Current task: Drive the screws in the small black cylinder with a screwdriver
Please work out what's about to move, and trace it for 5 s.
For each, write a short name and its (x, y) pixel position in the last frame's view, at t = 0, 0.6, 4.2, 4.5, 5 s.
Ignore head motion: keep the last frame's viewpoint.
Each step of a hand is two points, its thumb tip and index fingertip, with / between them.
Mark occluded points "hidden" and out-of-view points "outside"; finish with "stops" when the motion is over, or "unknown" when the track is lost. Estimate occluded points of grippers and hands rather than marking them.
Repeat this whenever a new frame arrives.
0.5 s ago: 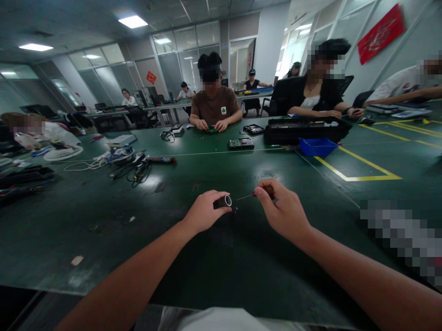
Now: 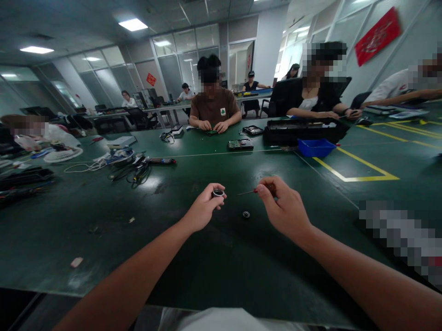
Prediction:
small black cylinder with silver rim: (218, 194) (241, 208) hidden hidden hidden
left hand: (223, 197)/(225, 190) (251, 220)/(247, 209) unknown

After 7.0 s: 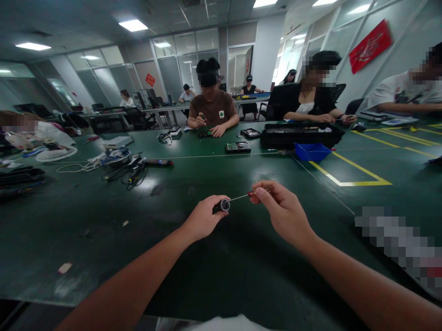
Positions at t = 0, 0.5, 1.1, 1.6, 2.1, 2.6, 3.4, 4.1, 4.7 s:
red-handled screwdriver: (250, 194) (249, 198) (248, 204) (249, 206) (249, 207) (248, 208) (254, 197) (248, 202) (254, 198)
right hand: (255, 190)/(249, 188) (253, 194)/(249, 193) (252, 200)/(247, 203) (253, 200)/(245, 197) (251, 201)/(244, 196) (250, 202)/(247, 198) (261, 186)/(256, 193) (251, 198)/(248, 200) (258, 194)/(256, 197)

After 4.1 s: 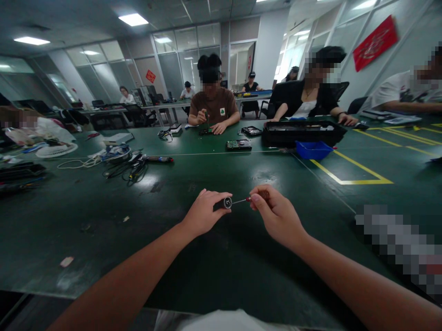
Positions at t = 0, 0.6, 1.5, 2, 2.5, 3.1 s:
small black cylinder with silver rim: (224, 203) (224, 203) (222, 201) (214, 196) (223, 198) (208, 185)
left hand: (230, 210)/(233, 196) (231, 212)/(232, 197) (229, 208)/(229, 196) (226, 198)/(221, 195) (231, 207)/(230, 200) (217, 187)/(218, 185)

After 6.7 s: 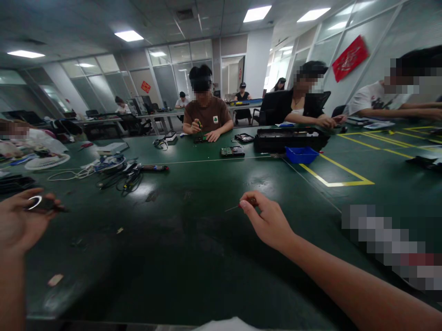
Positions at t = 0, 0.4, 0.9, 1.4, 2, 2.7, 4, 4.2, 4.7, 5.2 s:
small black cylinder with silver rim: hidden (174, 184) (219, 210) stops
small round metal insert: hidden (176, 182) (222, 210) stops

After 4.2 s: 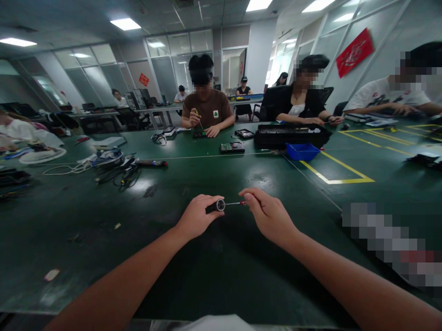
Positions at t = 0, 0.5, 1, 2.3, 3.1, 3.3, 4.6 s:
right hand: (246, 196)/(239, 195) (247, 198)/(244, 201) (241, 201)/(240, 206) (249, 195)/(243, 195) (244, 197)/(240, 197) (244, 200)/(239, 192) (247, 196)/(243, 192)

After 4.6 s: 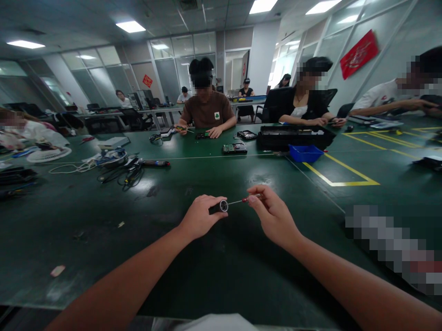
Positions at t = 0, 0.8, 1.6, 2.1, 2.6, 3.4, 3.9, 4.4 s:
small round metal insert: (224, 206) (225, 206) (225, 206) (225, 206) (225, 207) (225, 206) (227, 207) (235, 216)

